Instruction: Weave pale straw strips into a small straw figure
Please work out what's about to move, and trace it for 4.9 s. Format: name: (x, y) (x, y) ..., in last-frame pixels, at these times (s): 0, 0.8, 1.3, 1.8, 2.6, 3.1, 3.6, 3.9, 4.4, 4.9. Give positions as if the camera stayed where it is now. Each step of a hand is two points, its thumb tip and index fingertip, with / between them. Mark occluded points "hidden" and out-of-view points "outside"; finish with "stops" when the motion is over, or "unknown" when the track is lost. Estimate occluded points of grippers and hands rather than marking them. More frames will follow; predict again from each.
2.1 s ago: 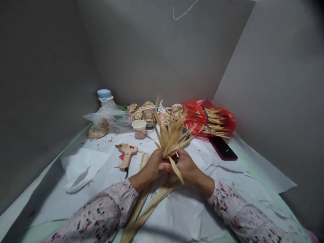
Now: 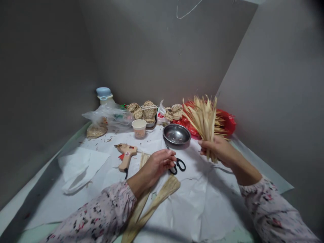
bundle of thin straw strips: (207, 128) (226, 155) (215, 130) (212, 136) (212, 152) (216, 158) stops
wide pale corn husk: (157, 202) (157, 202) (157, 202) (157, 202) (157, 202) (156, 198) (184, 135) (173, 167) (177, 142) (172, 144)
left hand: (172, 151)/(175, 155) (175, 152)/(175, 156) (169, 149)/(168, 153) (167, 147)/(166, 152) (164, 144)/(164, 147) (161, 142)/(163, 146) (158, 139)/(163, 144) (154, 137)/(157, 143) (172, 152)/(170, 152) (173, 154)/(173, 153)
right hand: (198, 142)/(200, 141) (252, 155)/(250, 152) (229, 153)/(232, 155) (223, 153)/(221, 151) (209, 165)/(219, 165) (173, 191)/(168, 192) (183, 147)/(182, 144) (181, 189)/(181, 187) (171, 158)/(170, 153) (176, 155)/(174, 155)

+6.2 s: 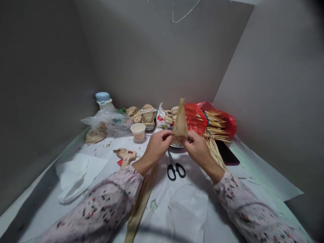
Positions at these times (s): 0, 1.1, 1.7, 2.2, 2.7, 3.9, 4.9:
wide pale corn husk: (180, 125) (188, 109) (191, 116) (187, 117) (185, 132) (178, 153) (176, 155)
left hand: (174, 137)/(179, 137) (175, 128)/(175, 129) (178, 129)/(180, 119) (181, 127)/(186, 123) (182, 144)/(176, 145) (169, 157)/(170, 161) (168, 151)/(175, 158)
right hand: (180, 138)/(179, 141) (187, 112)/(185, 115) (192, 115)/(189, 115) (191, 114)/(187, 117) (187, 128)/(184, 131) (173, 156)/(172, 159) (177, 161)/(171, 154)

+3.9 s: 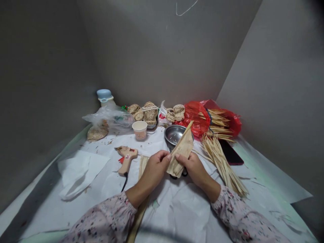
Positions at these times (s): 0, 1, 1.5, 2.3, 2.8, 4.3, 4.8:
wide pale corn husk: (181, 152) (179, 154) (182, 154) (197, 151) (207, 137) (186, 144) (233, 131)
narrow torn husk strips: hidden hidden hidden (171, 153) (166, 148) (171, 152) (171, 153)
left hand: (171, 156)/(172, 160) (170, 150)/(177, 158) (174, 157)/(173, 159) (172, 158)/(170, 160) (170, 153)/(168, 154) (176, 158)/(177, 159) (172, 154)/(172, 156)
right hand: (175, 155)/(174, 158) (180, 160)/(173, 153) (179, 155)/(175, 154) (198, 142)/(195, 144) (204, 139)/(199, 138) (182, 157)/(179, 158) (227, 133)/(225, 132)

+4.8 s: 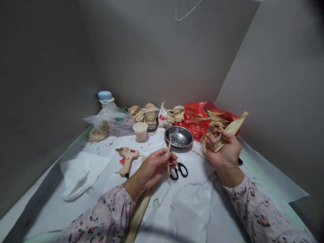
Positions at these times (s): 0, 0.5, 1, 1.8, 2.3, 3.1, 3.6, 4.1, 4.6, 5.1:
wide pale corn husk: (229, 132) (178, 145) (180, 148) (171, 147) (172, 148) (174, 158) (182, 161) (197, 152) (180, 149) (174, 149)
narrow torn husk strips: (169, 154) (169, 149) (165, 165) (163, 152) (164, 156) (165, 154) (166, 155) (165, 149) stops
left hand: (171, 155)/(171, 157) (170, 151)/(173, 154) (169, 152)/(168, 157) (173, 158)/(174, 159) (174, 160)/(176, 160) (171, 157)/(169, 166) (173, 159)/(173, 163) (169, 156)/(168, 160) (173, 158)/(171, 159) (174, 157)/(173, 156)
right hand: (223, 134)/(221, 133) (168, 156)/(169, 161) (180, 147)/(173, 152) (172, 158)/(168, 158) (173, 162)/(170, 160) (172, 159)/(169, 158) (179, 152)/(176, 157) (201, 140)/(198, 140) (179, 150)/(178, 150) (173, 156)/(171, 150)

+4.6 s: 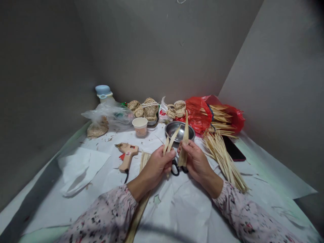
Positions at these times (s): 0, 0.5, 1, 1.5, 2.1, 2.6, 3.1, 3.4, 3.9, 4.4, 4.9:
wide pale corn husk: (184, 143) (177, 143) (177, 146) (176, 146) (179, 151) (182, 147) (189, 148) (198, 148) (195, 146) (180, 151) (177, 147)
narrow torn husk strips: (170, 144) (168, 145) (168, 145) (169, 145) (173, 144) (166, 141) (166, 142) (162, 145) (162, 144) (169, 146) (166, 144)
left hand: (177, 152)/(174, 153) (178, 152)/(176, 150) (178, 153)/(175, 157) (177, 152)/(173, 160) (179, 155)/(175, 159) (172, 150)/(169, 154) (174, 154)/(176, 155) (168, 153)/(169, 151) (166, 148)/(166, 148) (182, 160)/(176, 160) (178, 153)/(173, 157)
right hand: (183, 144)/(182, 144) (177, 151)/(174, 145) (174, 156)/(171, 150) (174, 157)/(171, 155) (177, 153)/(173, 152) (179, 151)/(180, 151) (187, 141)/(186, 147) (196, 138)/(197, 143) (197, 137)/(196, 142) (182, 144)/(180, 147) (177, 151)/(176, 151)

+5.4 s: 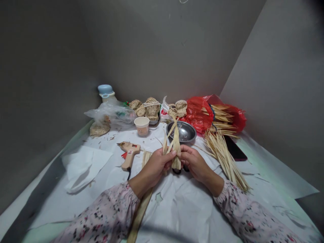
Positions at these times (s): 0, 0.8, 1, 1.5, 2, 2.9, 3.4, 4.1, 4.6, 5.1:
wide pale corn husk: (176, 146) (175, 146) (175, 146) (175, 147) (175, 148) (177, 150) (179, 146) (165, 133) (176, 142) (180, 144)
narrow torn husk strips: (167, 143) (165, 143) (167, 143) (168, 144) (165, 143) (169, 146) (170, 143) (154, 130) (165, 137) (170, 137)
left hand: (177, 152)/(172, 158) (178, 151)/(173, 157) (179, 154)/(173, 158) (179, 153)/(176, 156) (178, 154)/(173, 157) (180, 156)/(178, 155) (182, 153)/(179, 152) (167, 136)/(162, 141) (178, 145)/(174, 148) (179, 147)/(176, 154)
right hand: (177, 154)/(174, 156) (176, 154)/(174, 156) (176, 157)/(173, 157) (175, 156)/(177, 160) (177, 152)/(176, 155) (177, 150)/(176, 153) (178, 161)/(179, 149) (191, 142)/(192, 152) (178, 147)/(174, 147) (182, 146)/(179, 148)

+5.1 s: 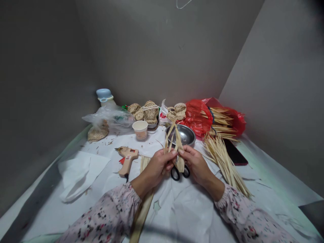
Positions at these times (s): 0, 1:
wide pale corn husk: (179, 148) (200, 141)
narrow torn husk strips: (169, 142) (128, 124)
left hand: (178, 152)/(175, 159) (140, 124)/(139, 126)
right hand: (180, 151)/(178, 153) (199, 141)/(198, 143)

